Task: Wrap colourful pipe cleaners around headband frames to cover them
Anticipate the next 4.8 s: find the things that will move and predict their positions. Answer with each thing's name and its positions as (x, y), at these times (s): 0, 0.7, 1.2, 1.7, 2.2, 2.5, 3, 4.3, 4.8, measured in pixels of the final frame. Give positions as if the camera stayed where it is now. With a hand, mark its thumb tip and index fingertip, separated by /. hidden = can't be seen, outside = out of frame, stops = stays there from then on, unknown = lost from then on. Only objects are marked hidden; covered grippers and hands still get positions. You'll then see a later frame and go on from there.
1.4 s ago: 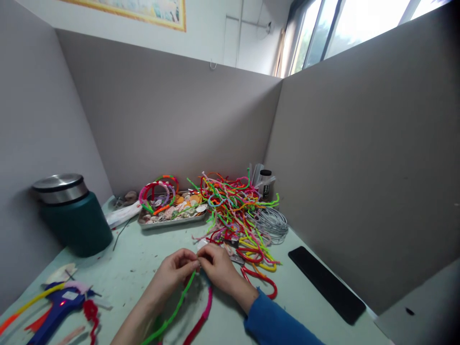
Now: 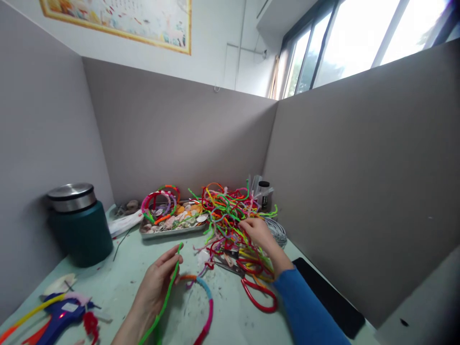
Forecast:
green pipe cleaner: (167, 298) (147, 288) (163, 270) stops
crinkled green pipe cleaner: hidden (173, 254) (179, 267) (182, 266) (184, 257) (183, 258) (182, 262) (186, 245) (186, 242)
left hand: (183, 256)/(182, 245) (155, 252)/(150, 246) (172, 246)/(179, 245) (162, 247)/(164, 244) (151, 249)/(155, 244) (151, 251)/(155, 247) (151, 250)/(155, 246) (191, 258)/(194, 260) (193, 260)/(196, 262)
right hand: (241, 222)/(239, 231) (203, 282)/(196, 285) (199, 286)/(189, 290) (204, 269)/(199, 269) (211, 260)/(209, 257) (213, 256)/(210, 255) (206, 266)/(205, 276) (255, 281)/(253, 277) (244, 267)/(244, 267)

